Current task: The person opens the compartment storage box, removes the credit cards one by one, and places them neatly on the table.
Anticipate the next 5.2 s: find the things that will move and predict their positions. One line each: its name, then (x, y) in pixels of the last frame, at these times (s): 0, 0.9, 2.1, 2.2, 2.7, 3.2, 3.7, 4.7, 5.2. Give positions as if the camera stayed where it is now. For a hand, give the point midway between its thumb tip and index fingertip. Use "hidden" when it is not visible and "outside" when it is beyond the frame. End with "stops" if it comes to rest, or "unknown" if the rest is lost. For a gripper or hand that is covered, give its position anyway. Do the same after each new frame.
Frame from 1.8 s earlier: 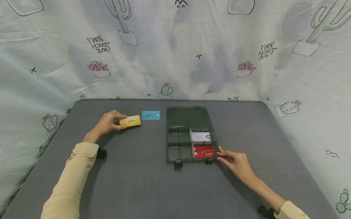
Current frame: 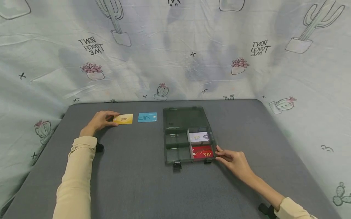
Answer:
left hand: (115, 120) (113, 119) (128, 123) (131, 124) (146, 132) (162, 139) (179, 144) (195, 153) (195, 155)

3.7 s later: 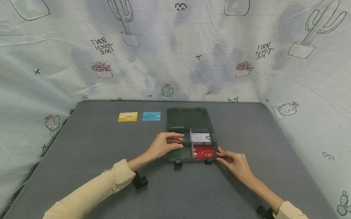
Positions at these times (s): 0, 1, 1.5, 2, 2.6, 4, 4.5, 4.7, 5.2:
red VIP card: (204, 153) (204, 153) (204, 152) (205, 154) (205, 152) (196, 150) stops
left hand: (181, 143) (196, 152) (196, 154) (197, 152) (197, 151) (194, 150) (193, 150) (192, 149) (189, 148)

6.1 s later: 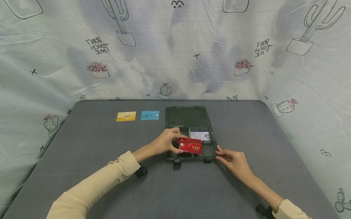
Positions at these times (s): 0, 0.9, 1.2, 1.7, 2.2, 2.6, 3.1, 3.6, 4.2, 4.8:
red VIP card: (190, 145) (178, 143) (174, 142) (168, 140) (159, 139) (151, 137) (147, 137) (147, 133) stops
left hand: (184, 146) (171, 144) (167, 143) (160, 141) (151, 140) (143, 138) (139, 138) (139, 134) stops

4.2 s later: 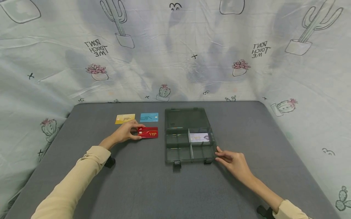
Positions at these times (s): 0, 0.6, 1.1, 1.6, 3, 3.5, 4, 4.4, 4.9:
left hand: (140, 134) (141, 134) (142, 133) (141, 132) (141, 130) (141, 131) (141, 127) (150, 128) (171, 133)

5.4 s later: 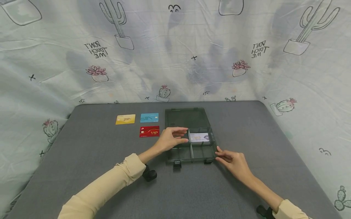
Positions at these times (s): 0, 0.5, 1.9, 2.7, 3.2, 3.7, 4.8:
left hand: (186, 136) (193, 138) stops

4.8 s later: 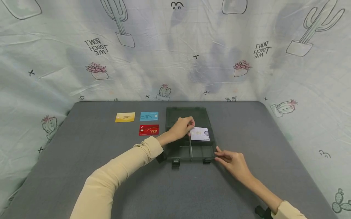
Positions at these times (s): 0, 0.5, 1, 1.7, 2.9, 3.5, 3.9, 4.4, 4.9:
pale lavender VIP card: (200, 134) (195, 135) (195, 135) (191, 132) (185, 131) (180, 133) (175, 134) (169, 135) (165, 137)
left hand: (193, 128) (188, 130) (190, 137) (186, 133) (179, 132) (174, 134) (168, 135) (163, 137) (158, 138)

